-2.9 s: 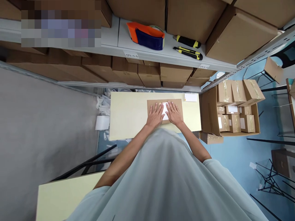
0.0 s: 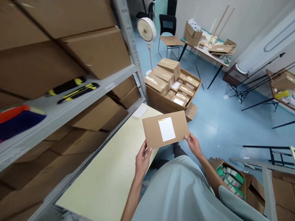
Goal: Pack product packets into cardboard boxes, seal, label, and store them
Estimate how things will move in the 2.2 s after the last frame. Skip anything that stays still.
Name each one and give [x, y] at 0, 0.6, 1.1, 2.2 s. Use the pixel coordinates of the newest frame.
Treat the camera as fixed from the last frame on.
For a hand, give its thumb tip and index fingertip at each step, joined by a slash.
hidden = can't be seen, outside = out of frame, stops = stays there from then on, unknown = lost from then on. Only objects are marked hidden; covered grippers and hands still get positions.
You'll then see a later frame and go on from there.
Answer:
cardboard box with white label: [166, 129] [210, 112] [209, 106] [173, 88]
left hand: [151, 147]/[146, 138] [198, 119]/[191, 114] [199, 110]/[195, 107] [163, 87]/[162, 88]
right hand: [186, 135]/[184, 130] [221, 123]/[218, 120] [215, 120]/[217, 119] [181, 103]/[179, 100]

